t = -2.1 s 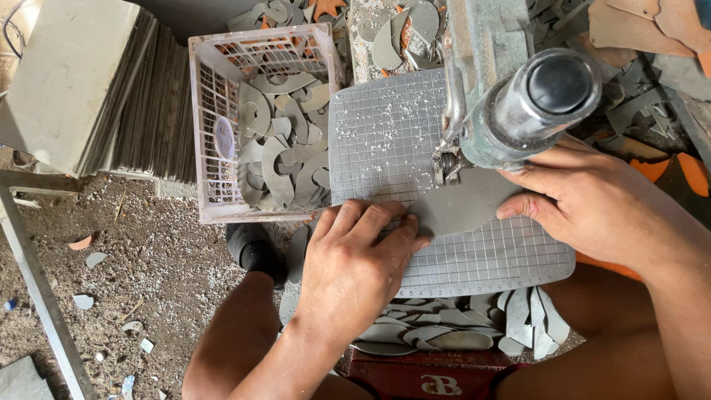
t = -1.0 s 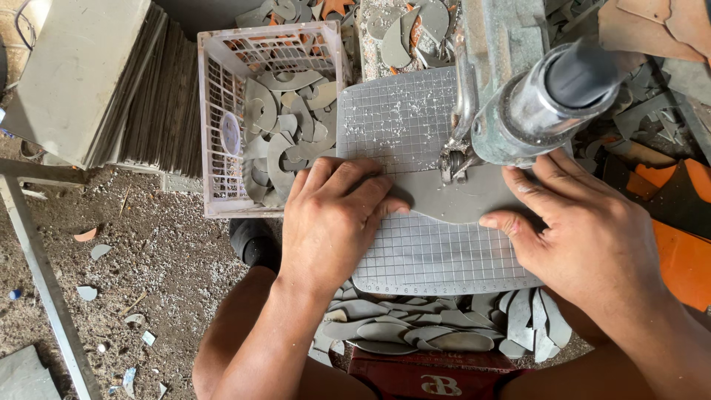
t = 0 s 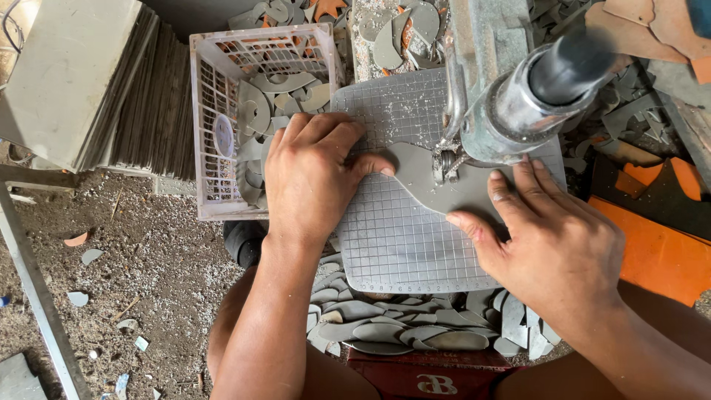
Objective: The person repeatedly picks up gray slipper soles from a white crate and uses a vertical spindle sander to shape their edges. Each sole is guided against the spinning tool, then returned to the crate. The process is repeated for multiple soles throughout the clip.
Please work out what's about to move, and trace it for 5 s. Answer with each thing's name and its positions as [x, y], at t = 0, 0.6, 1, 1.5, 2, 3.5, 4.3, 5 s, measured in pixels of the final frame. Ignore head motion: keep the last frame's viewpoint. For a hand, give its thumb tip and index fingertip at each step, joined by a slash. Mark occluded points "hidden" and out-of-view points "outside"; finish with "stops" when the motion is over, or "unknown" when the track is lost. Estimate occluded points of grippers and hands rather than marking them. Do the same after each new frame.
gray curved sole piece: [453, 189] [454, 195] [455, 194] [451, 194] [450, 187] [446, 194] [440, 183] [433, 161]
left hand: [393, 167]/[358, 127] [461, 253]/[413, 202] [462, 246]/[413, 192] [456, 234]/[407, 176] [436, 210]/[404, 159] [463, 233]/[415, 208] [437, 214]/[410, 173] [428, 201]/[412, 160]
right hand: [459, 215]/[499, 179] [530, 221]/[496, 206] [515, 233]/[496, 212] [487, 258]/[484, 222] [470, 253]/[473, 219] [472, 223]/[474, 186] [459, 212]/[473, 179] [471, 201]/[470, 172]

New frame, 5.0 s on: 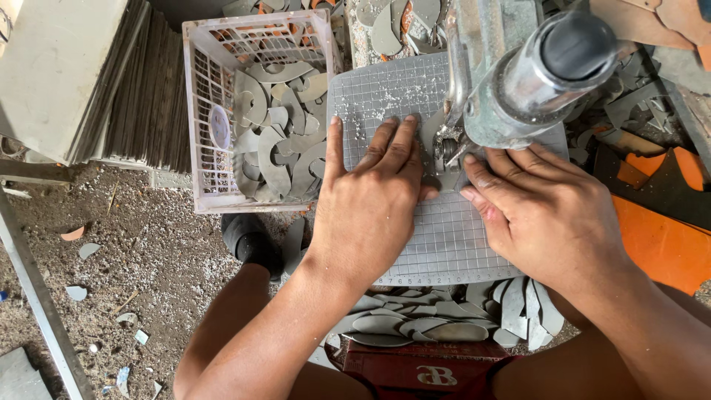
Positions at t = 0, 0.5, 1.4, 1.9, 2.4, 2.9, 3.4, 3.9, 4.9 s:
gray curved sole piece: [435, 150] [437, 131] [438, 99] [319, 67] hidden hidden hidden hidden hidden
gray curved sole piece: hidden hidden hidden hidden hidden [427, 287] [423, 353] [473, 251] [439, 192]
left hand: [430, 191]/[414, 149] [427, 181]/[422, 132] [421, 137]/[436, 105] [283, 93]/[270, 84] [185, 149]/[178, 146] [207, 166]/[194, 160] [392, 353]/[392, 302] [435, 285]/[436, 239] [401, 213]/[418, 178]
right hand: [474, 191]/[473, 161] [472, 193]/[477, 161] [469, 185]/[472, 153] [584, 124]/[592, 118] [427, 264]/[426, 253] [414, 275]/[411, 264] [411, 327]/[405, 311] [529, 235]/[520, 246] [489, 235]/[492, 221]

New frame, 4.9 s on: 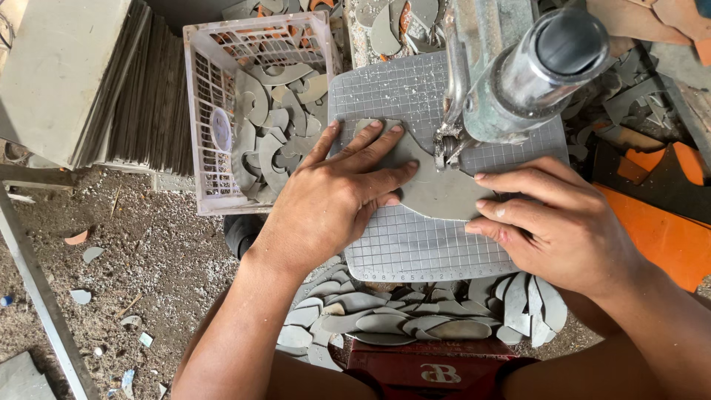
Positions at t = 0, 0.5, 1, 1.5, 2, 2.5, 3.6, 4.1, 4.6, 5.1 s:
gray curved sole piece: [433, 187] [436, 186] [436, 188] [443, 184] [452, 179] [465, 169] [442, 176] [439, 157] [440, 161] [435, 173]
left hand: [396, 207]/[412, 173] [399, 208]/[413, 176] [410, 212]/[417, 177] [424, 211]/[419, 176] [436, 205]/[423, 174] [458, 197]/[429, 170] [431, 245]/[422, 213] [461, 238]/[439, 218] [439, 242]/[425, 217] [419, 242]/[412, 200]
right hand: [483, 228]/[485, 214] [486, 227]/[490, 214] [508, 204]/[504, 196] [520, 174]/[516, 168] [512, 150]/[508, 149] [511, 92]/[523, 86] [472, 184]/[482, 154] [476, 166]/[478, 151] [473, 181]/[483, 153] [465, 188]/[481, 158]

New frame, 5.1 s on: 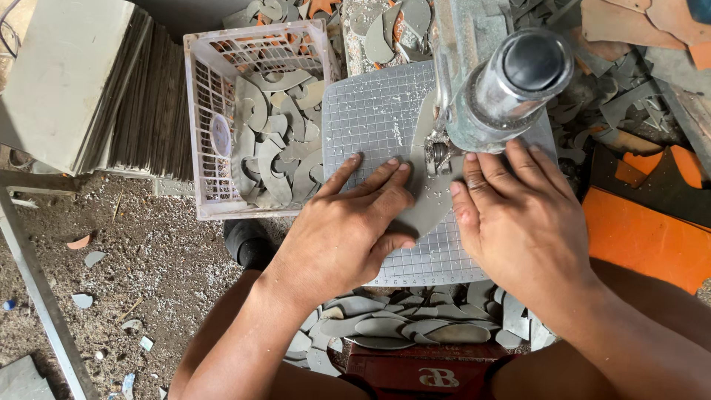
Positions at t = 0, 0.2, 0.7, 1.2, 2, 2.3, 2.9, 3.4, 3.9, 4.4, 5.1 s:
gray curved sole piece: [428, 178] [429, 178] [427, 159] [419, 151] [422, 143] [422, 142] [423, 139] [421, 133] [420, 128] [419, 123] [264, 104]
left hand: [412, 247]/[405, 205] [422, 244]/[407, 203] [435, 239]/[413, 201] [463, 234]/[423, 203] [416, 210]/[413, 182] [405, 169]/[411, 143] [405, 165]/[400, 144] [404, 162]/[392, 140] [402, 159]/[386, 135] [402, 152]/[382, 132] [281, 143]/[214, 91]
right hand: [458, 192]/[473, 163] [460, 183]/[472, 158] [458, 172]/[464, 154] [464, 163]/[460, 148] [447, 229]/[473, 193] [447, 212]/[470, 188] [461, 195]/[470, 178] [468, 183]/[470, 167] [464, 165]/[460, 162] [479, 153]/[471, 145] [549, 119]/[555, 106]

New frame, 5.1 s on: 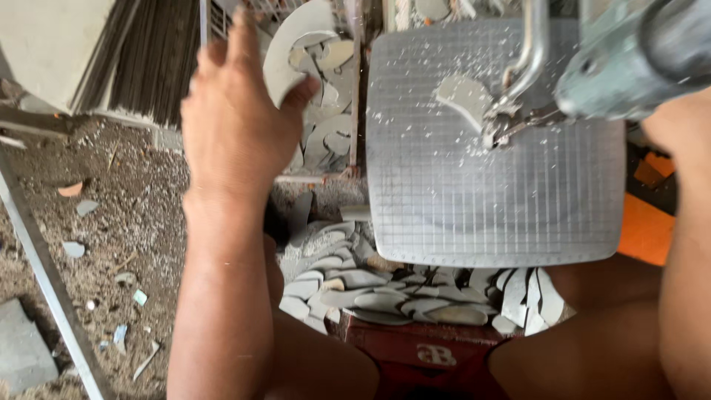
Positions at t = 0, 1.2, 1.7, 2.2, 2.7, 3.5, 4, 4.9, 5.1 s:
gray curved sole piece: [284, 47] hidden [267, 34] stops
gray curved sole piece: hidden [428, 301] [471, 234] [492, 212] [469, 166] [476, 152] [476, 150] [485, 152] [491, 153]
left hand: [316, 86]/[247, 11] [287, 108]/[243, 88] [328, 120]/[294, 100] [438, 265]/[445, 214] [430, 188]/[431, 133] [437, 160]/[439, 107] [437, 157]/[440, 102] [457, 174]/[428, 141] [464, 182]/[435, 146]
right hand: [608, 93]/[617, 78] [445, 289]/[432, 269] [574, 228]/[559, 198] [547, 201]/[562, 169] [525, 229]/[524, 202] [516, 216]/[524, 189] [519, 210]/[521, 187] [574, 156]/[571, 152] [576, 138]/[578, 128]

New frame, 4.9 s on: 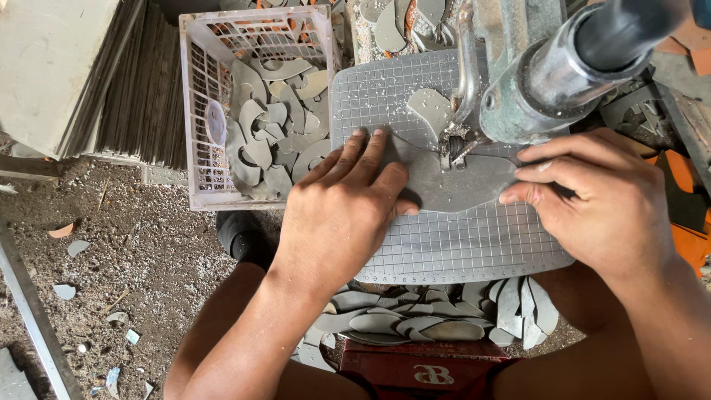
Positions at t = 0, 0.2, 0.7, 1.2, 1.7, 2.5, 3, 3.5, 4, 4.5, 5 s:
gray curved sole piece: [442, 183] [448, 183] [458, 179] [464, 170] [447, 188] [448, 177] [442, 154] [439, 146] [442, 146] [436, 145] [433, 139]
small gray offcut: [429, 109] [429, 109] [429, 109] [429, 109] [429, 109] [429, 109] [429, 109] [429, 109] [370, 84] hidden hidden
left hand: [417, 206]/[388, 176] [423, 213]/[394, 181] [440, 211]/[411, 189] [460, 205]/[427, 194] [401, 239]/[403, 215] [450, 245]/[436, 219] [469, 235]/[446, 214] [488, 224]/[458, 205] [384, 124]/[382, 98] [410, 195]/[414, 166] [424, 208]/[413, 158]
right hand: [525, 181]/[521, 179] [526, 164]/[525, 156] [516, 131]/[521, 117] [551, 88]/[551, 88] [469, 228]/[485, 183] [482, 189]/[489, 157] [487, 173]/[486, 151] [487, 157]/[485, 142] [437, 245]/[485, 206] [449, 226]/[484, 211] [458, 213]/[488, 198]

